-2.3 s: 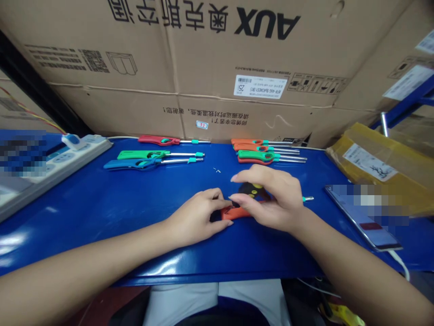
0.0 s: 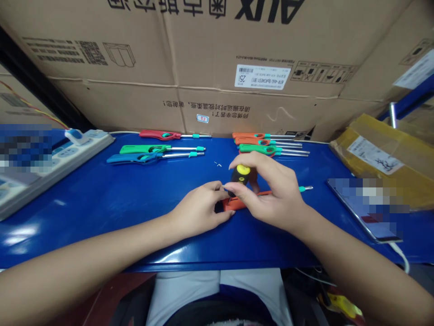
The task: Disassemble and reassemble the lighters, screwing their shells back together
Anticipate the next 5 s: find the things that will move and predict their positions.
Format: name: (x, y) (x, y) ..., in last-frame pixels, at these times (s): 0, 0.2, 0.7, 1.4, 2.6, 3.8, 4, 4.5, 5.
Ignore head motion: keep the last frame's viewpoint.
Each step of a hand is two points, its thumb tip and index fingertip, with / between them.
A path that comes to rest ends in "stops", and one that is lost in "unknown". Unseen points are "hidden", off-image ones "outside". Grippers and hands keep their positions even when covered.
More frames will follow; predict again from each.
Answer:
orange utility lighter: (241, 203) (241, 202) (234, 198) (230, 193) (227, 184) (224, 189) (223, 188) (231, 130) (257, 130)
black and yellow screwdriver: (237, 181) (237, 179) (250, 152) (239, 172) stops
left hand: (232, 210)/(229, 206) (231, 211)/(228, 206) (211, 207)/(208, 196) (224, 192)/(225, 188) (230, 191)/(225, 193) (223, 199)/(225, 188) (224, 197)/(221, 193) (219, 143)/(236, 126) (248, 132)/(261, 128)
right hand: (227, 185)/(230, 173) (227, 183)/(231, 170) (260, 145)/(262, 141) (256, 163)/(251, 166) (248, 187)/(241, 180) (243, 192)/(240, 196) (241, 192)/(238, 194) (216, 200)/(205, 194) (207, 199)/(195, 191)

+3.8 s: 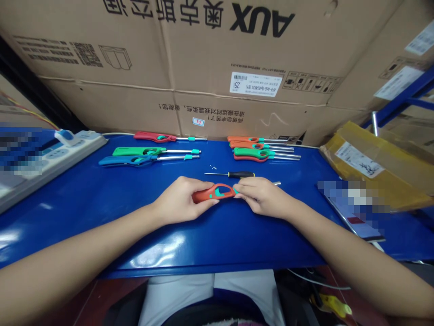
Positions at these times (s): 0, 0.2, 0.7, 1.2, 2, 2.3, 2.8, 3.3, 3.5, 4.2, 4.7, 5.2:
orange utility lighter: (218, 192) (217, 191) (225, 135) (251, 134) (252, 136) stops
blue lighter body shell: (131, 160) (131, 160) (131, 160) (131, 160) (131, 160) (131, 160) (153, 157) (140, 194) (176, 207) (222, 210) (222, 211) (218, 209)
blue lighter shell cover: hidden hidden hidden hidden hidden hidden hidden hidden hidden (223, 197) (222, 192) (219, 177)
left hand: (218, 201)/(220, 191) (218, 200)/(216, 196) (213, 147)/(230, 131) (243, 136)/(255, 132) unknown
right hand: (237, 195)/(234, 199) (235, 195)/(232, 197) (210, 202)/(199, 197) (202, 202)/(189, 194) (202, 202)/(192, 201) (205, 201)/(197, 202) (230, 186)/(222, 183) (240, 179)/(237, 174) (242, 180)/(238, 175) (232, 208)/(233, 194) (238, 189)/(241, 189) (238, 205)/(235, 204)

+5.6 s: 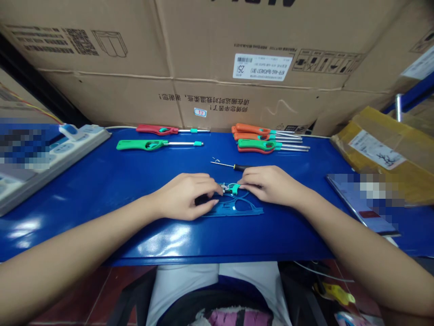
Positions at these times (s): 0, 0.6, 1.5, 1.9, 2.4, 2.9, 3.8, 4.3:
blue lighter body shell: (227, 193) (225, 191) (227, 189) (227, 186) (225, 183) (228, 181) (224, 179) (224, 179)
green lighter trigger: (235, 188) (235, 191) (241, 194) (247, 194) (246, 197) stops
metal lighter nozzle tube with wired igniter: hidden hidden (265, 189) (266, 187) (267, 183) (258, 179) (245, 188) (243, 187)
left hand: (215, 201)/(223, 197) (218, 186)/(217, 185) (219, 197)/(221, 191) (220, 196)/(221, 190) (214, 182)/(220, 183) (218, 187)/(223, 179) (224, 203)/(225, 200) (218, 211)/(216, 201)
right hand: (241, 186)/(240, 190) (245, 186)/(240, 188) (249, 189)/(240, 185) (247, 198)/(247, 194) (261, 184)/(256, 184) (255, 183)/(254, 180) (236, 192)/(241, 193) (240, 184)/(253, 195)

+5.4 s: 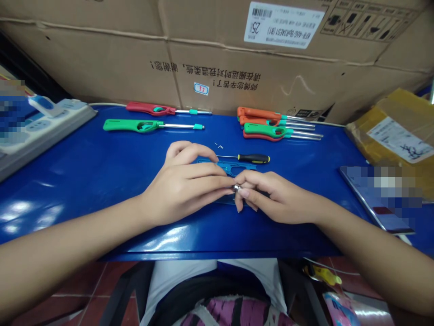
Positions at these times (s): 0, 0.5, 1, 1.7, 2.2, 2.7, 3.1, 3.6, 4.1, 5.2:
metal lighter nozzle tube with wired igniter: (239, 188) (240, 186) (250, 183) (240, 184) (236, 185) (241, 188) (255, 187) (271, 171) (273, 199) (261, 199)
left hand: (229, 191)/(236, 183) (227, 183)/(230, 182) (226, 181)/(226, 179) (230, 186)/(228, 186) (229, 188)/(230, 186) (228, 189)/(231, 188) (231, 200)/(244, 172) (222, 202)/(226, 183) (222, 205)/(226, 192) (222, 202)/(226, 193)
right hand: (238, 194)/(235, 201) (239, 192)/(238, 195) (240, 187)/(244, 187) (246, 184)/(244, 191) (242, 190)/(236, 194) (237, 193)/(237, 195) (239, 191)/(247, 197) (252, 176)/(264, 174) (263, 201)/(272, 204) (275, 202)/(262, 203)

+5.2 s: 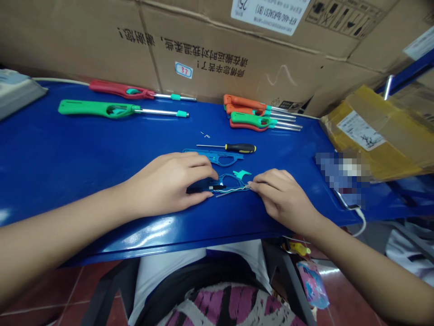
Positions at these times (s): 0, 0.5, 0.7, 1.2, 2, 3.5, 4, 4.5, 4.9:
green lighter trigger: (241, 174) (241, 174) (241, 174) (237, 170) hidden (240, 166) (227, 163) (221, 168) (232, 169)
metal lighter nozzle tube with wired igniter: (249, 187) (248, 186) (256, 185) (257, 183) (236, 181) (254, 182) (258, 181) (249, 182) (249, 183)
left hand: (210, 192)/(215, 182) (209, 190)/(212, 187) (210, 189)/(214, 185) (207, 189)/(210, 187) (212, 190)/(216, 186) (211, 179)/(221, 178) stops
right hand: (261, 189)/(249, 191) (254, 190)/(244, 188) (259, 179)/(246, 174) (248, 169)/(233, 170) (226, 181)/(226, 184) (239, 171)/(237, 167) (231, 163)/(231, 163) (234, 165)/(219, 166) (238, 167)/(227, 164)

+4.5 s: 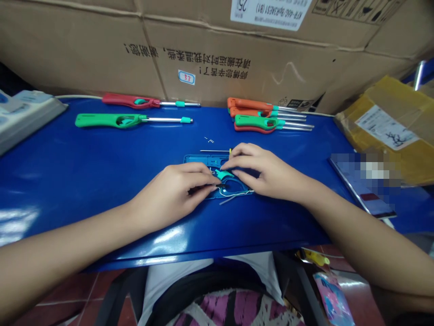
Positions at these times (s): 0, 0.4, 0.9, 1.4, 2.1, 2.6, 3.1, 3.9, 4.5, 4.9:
green lighter trigger: (224, 175) (236, 176) (238, 181) (235, 186) (233, 189) (233, 190) (229, 189) stops
metal lighter nozzle tube with wired igniter: (254, 190) (254, 191) (257, 190) (249, 192) (246, 196) (245, 196) hidden hidden hidden hidden
right hand: (238, 172)/(222, 173) (242, 173)/(231, 170) (237, 179)/(240, 183) (233, 183)/(237, 191) (228, 184)/(232, 192) (231, 185)/(236, 185) (237, 191)/(240, 195) (244, 191)/(249, 199) stops

